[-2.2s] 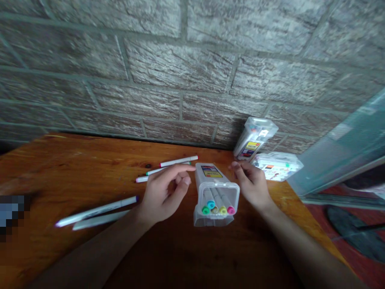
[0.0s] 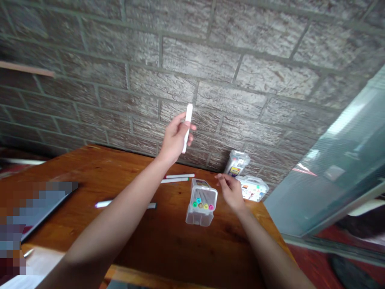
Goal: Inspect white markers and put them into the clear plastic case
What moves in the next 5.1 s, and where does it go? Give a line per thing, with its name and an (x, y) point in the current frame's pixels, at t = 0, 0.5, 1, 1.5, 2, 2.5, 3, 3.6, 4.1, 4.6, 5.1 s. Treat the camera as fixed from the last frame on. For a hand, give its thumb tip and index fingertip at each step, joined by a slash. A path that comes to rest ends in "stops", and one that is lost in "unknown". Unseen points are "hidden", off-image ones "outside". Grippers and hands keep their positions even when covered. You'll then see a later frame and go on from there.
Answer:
white marker with pale purple ends: (187, 128) (209, 147) (213, 148) (211, 153) (207, 183) (206, 186) (206, 191) (207, 189) (207, 189) (208, 189) (206, 186)
left hand: (193, 123)/(192, 117) (206, 154)/(211, 157) (206, 153)/(211, 154) (202, 149)/(204, 153) (197, 182)/(198, 183) (195, 187)/(197, 185) (195, 190)/(194, 190) (195, 187)/(193, 187) (192, 187)/(193, 187) (196, 188)/(194, 186) (192, 183)/(194, 182)
right hand: (216, 174)/(215, 173) (226, 138)/(218, 145) (234, 145)/(233, 154) (229, 159)/(227, 159) (224, 187)/(222, 185) (223, 190)/(220, 189) (218, 194)/(220, 192) (220, 194)/(221, 191) (221, 193)/(220, 191) (220, 191)/(221, 189) (223, 189)/(220, 187)

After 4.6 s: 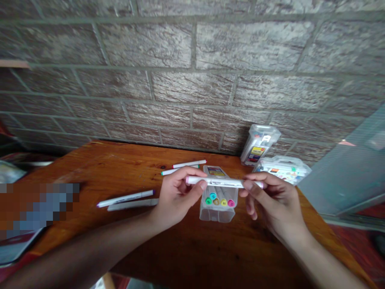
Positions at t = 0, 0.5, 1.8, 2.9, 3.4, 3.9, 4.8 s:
white marker with pale purple ends: (225, 183) (223, 179) (223, 174) (224, 175) (225, 181) stops
left hand: (207, 182)/(205, 178) (202, 175)/(205, 173) (191, 169)/(201, 165) (194, 171)/(200, 165) (206, 178)/(203, 176) (208, 182)/(207, 177) (205, 180)/(207, 176)
right hand: (244, 183)/(244, 179) (249, 179)/(242, 176) (259, 175)/(252, 169) (253, 179)/(251, 176) (242, 186)/(248, 181) (245, 186)/(244, 179) (247, 184)/(244, 180)

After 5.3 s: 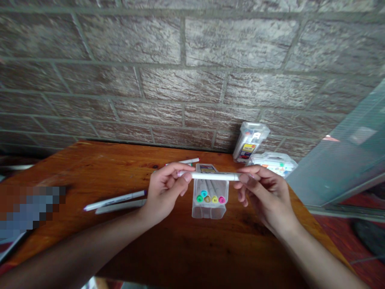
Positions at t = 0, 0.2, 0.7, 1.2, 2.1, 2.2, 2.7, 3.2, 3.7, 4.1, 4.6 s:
left hand: (190, 174)/(194, 171) (187, 172)/(194, 168) (183, 170)/(193, 164) (189, 173)/(195, 170) (196, 178)/(195, 176) (196, 178)/(195, 176) (185, 170)/(192, 167) (183, 170)/(192, 166) (180, 169)/(191, 163) (178, 171)/(190, 164) (182, 169)/(192, 164)
right hand: (241, 175)/(239, 174) (245, 174)/(239, 171) (250, 173)/(239, 167) (244, 175)/(240, 172) (234, 179)/(238, 179) (235, 179)/(238, 179) (245, 174)/(239, 171) (248, 172)/(241, 169) (251, 172)/(240, 165) (252, 173)/(239, 164) (248, 171)/(240, 165)

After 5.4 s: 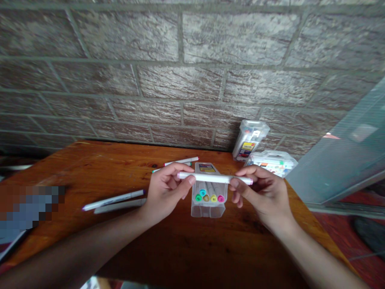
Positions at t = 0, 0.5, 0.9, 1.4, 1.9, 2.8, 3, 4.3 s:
left hand: (197, 177)/(193, 174) (198, 178)/(194, 175) (198, 178)/(193, 176) (195, 174)/(192, 174) (197, 177)/(194, 176) (186, 169)/(191, 166) (183, 167)/(189, 165) (178, 167)/(188, 164)
right hand: (230, 181)/(235, 177) (230, 182)/(232, 178) (230, 182)/(232, 179) (237, 177)/(234, 176) (230, 181)/(232, 178) (238, 174)/(235, 169) (241, 172)/(235, 167) (247, 171)/(237, 165)

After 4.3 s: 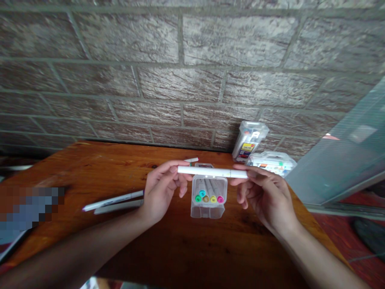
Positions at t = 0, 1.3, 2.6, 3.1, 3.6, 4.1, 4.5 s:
white marker with pale purple ends: (212, 172) (213, 173) (214, 180) stops
left hand: (178, 167)/(188, 164) (178, 169)/(188, 166) (197, 181)/(197, 177) stops
right hand: (246, 172)/(236, 166) (249, 173)/(237, 166) (229, 182)/(235, 179) (229, 184)/(234, 180) stops

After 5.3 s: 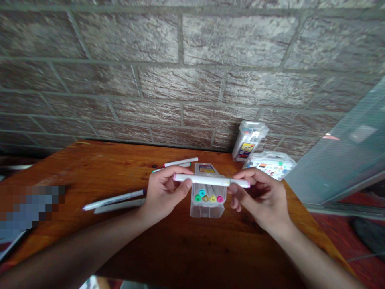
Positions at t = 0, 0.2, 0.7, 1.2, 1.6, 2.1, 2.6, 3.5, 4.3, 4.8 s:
white marker with pale purple ends: (212, 181) (212, 181) (211, 180) (212, 180) (212, 175) (212, 173) (212, 172) (213, 173) (214, 178) (215, 178)
left hand: (196, 180)/(194, 178) (197, 180)/(194, 178) (194, 179)/(194, 176) (194, 178)/(195, 176) (186, 174)/(190, 169) (180, 170)/(188, 165) (179, 169)/(189, 164) (178, 169)/(189, 164) (196, 177)/(193, 173) (194, 179)/(195, 175)
right hand: (229, 184)/(232, 180) (229, 184)/(232, 181) (230, 183)/(232, 181) (229, 183)/(232, 179) (238, 176)/(233, 171) (246, 170)/(236, 166) (247, 170)/(237, 166) (248, 170)/(236, 166) (233, 180)/(236, 178) (233, 181)/(236, 177)

